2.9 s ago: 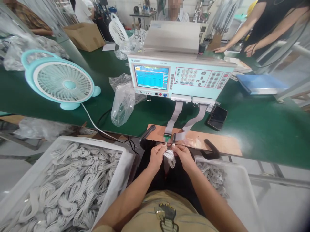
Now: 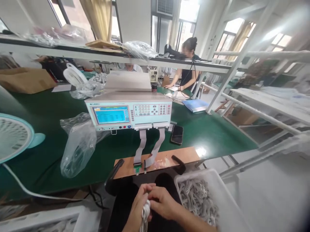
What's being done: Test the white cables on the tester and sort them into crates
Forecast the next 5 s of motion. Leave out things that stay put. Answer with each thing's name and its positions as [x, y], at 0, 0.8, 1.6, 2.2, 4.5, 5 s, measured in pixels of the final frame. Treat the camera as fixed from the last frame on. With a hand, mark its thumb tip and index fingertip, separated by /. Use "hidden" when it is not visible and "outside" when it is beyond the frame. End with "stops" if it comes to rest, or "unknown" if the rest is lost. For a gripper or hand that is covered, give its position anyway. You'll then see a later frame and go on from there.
coiled white cable: [145, 214] [144, 187] stops
left hand: [148, 192]/[151, 189] [138, 189]/[140, 183] [135, 182]/[138, 185] [137, 177]/[138, 186] unknown
right hand: [149, 203]/[149, 208] [144, 177]/[144, 182] [143, 175]/[144, 180] [142, 175]/[141, 177] stops

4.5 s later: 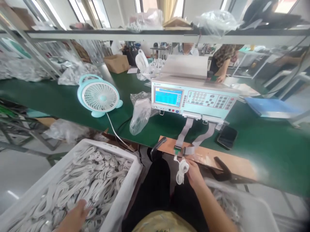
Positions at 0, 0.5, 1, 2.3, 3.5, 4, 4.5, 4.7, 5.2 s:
coiled white cable: hidden hidden hidden [186, 192] [185, 193] [184, 181] [182, 175] [180, 172] [177, 169]
right hand: [183, 159]/[180, 160] [183, 159]/[180, 160] [184, 159]/[180, 160] [187, 185]/[185, 189] [190, 187]/[188, 186] [187, 167]/[185, 171] [184, 163]/[182, 165] [183, 160]/[182, 164] [183, 160]/[182, 164]

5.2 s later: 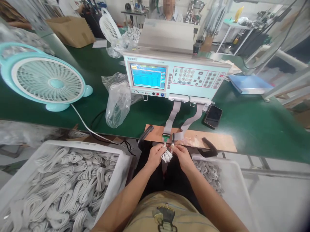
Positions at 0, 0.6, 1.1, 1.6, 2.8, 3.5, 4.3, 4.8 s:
coiled white cable: hidden hidden hidden [72, 198] [176, 169] [176, 168] [172, 162] [172, 158]
left hand: [167, 148]/[166, 153] [167, 145]/[169, 149] [97, 189]/[96, 182] [84, 178]/[86, 171] [181, 164]/[181, 157] [168, 175]/[171, 175] [169, 156]/[170, 155] [168, 155]/[168, 152]
right hand: [172, 146]/[171, 150] [172, 146]/[170, 149] [170, 147]/[171, 147] [170, 147]/[168, 147] [174, 180]/[171, 174] [177, 169]/[172, 163] [174, 150]/[172, 153] [173, 148]/[172, 151]

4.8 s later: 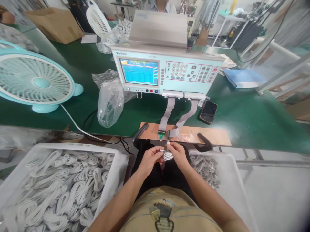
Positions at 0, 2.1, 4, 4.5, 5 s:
left hand: [163, 152]/[164, 149] [85, 205]/[80, 206] [164, 143]/[162, 148] stops
right hand: [168, 145]/[167, 148] [165, 147]/[166, 145] [201, 64]/[211, 49] [198, 60]/[206, 52] [171, 153]/[172, 156]

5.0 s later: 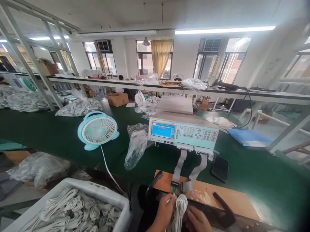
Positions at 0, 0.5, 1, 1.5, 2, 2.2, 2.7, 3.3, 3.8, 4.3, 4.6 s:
coiled white cable: [180, 210] [179, 214] [178, 216] [179, 214] [179, 216] [179, 215] [179, 215] hidden hidden hidden hidden
coiled white cable: hidden outside [167, 230] [167, 229] [167, 230] [165, 229] [164, 231] outside [182, 228] [177, 223] [180, 218]
left hand: [176, 196]/[175, 205] [176, 194]/[175, 204] [177, 195]/[176, 205] [175, 197]/[176, 206] [175, 196]/[175, 207] [175, 195]/[174, 207] [176, 194]/[175, 204] [170, 206]/[178, 221] [185, 223]/[185, 220] [179, 211]/[175, 218] [177, 210]/[177, 209]
right hand: [186, 212]/[187, 219] [181, 199]/[178, 202] [182, 204]/[181, 212] [182, 199]/[179, 205] [182, 196]/[179, 201] [181, 196]/[179, 199] [181, 197]/[179, 200] outside outside/[182, 225] [182, 204]/[179, 209] [182, 201]/[180, 205]

